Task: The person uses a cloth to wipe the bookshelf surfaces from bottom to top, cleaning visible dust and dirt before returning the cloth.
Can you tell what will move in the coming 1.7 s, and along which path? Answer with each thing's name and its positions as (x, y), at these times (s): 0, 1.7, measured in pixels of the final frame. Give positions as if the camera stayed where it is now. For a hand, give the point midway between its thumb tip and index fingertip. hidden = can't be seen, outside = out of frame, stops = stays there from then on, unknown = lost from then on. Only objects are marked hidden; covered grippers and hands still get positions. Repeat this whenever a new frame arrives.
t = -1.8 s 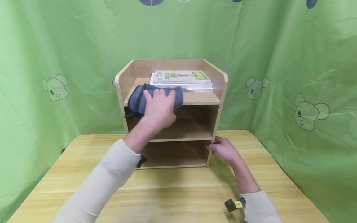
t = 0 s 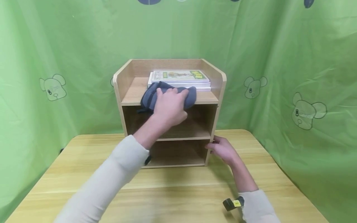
gray and green cleaning cloth: (167, 97) (119, 36)
left hand: (194, 102) (148, 43)

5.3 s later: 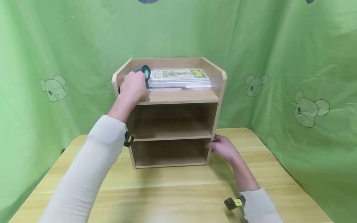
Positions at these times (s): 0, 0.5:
left hand: (152, 89) (154, 81)

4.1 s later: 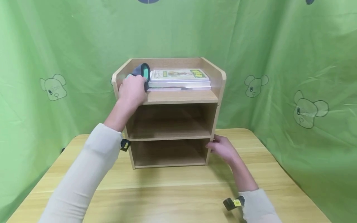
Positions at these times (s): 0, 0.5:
left hand: (153, 90) (154, 79)

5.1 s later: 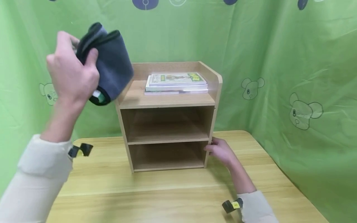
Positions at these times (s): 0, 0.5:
gray and green cleaning cloth: (108, 64) (93, 59)
left hand: (99, 48) (93, 42)

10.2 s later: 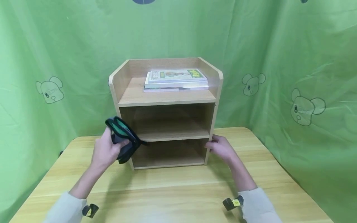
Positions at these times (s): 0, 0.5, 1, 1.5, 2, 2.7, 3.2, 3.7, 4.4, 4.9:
gray and green cleaning cloth: (124, 139) (111, 80) (118, 86) (121, 120) (131, 157) (127, 144) (123, 105) (135, 106) (189, 103) (196, 103)
left hand: (133, 133) (119, 77) (123, 87) (129, 120) (139, 158) (131, 141) (128, 109) (149, 107) (203, 106) (215, 108)

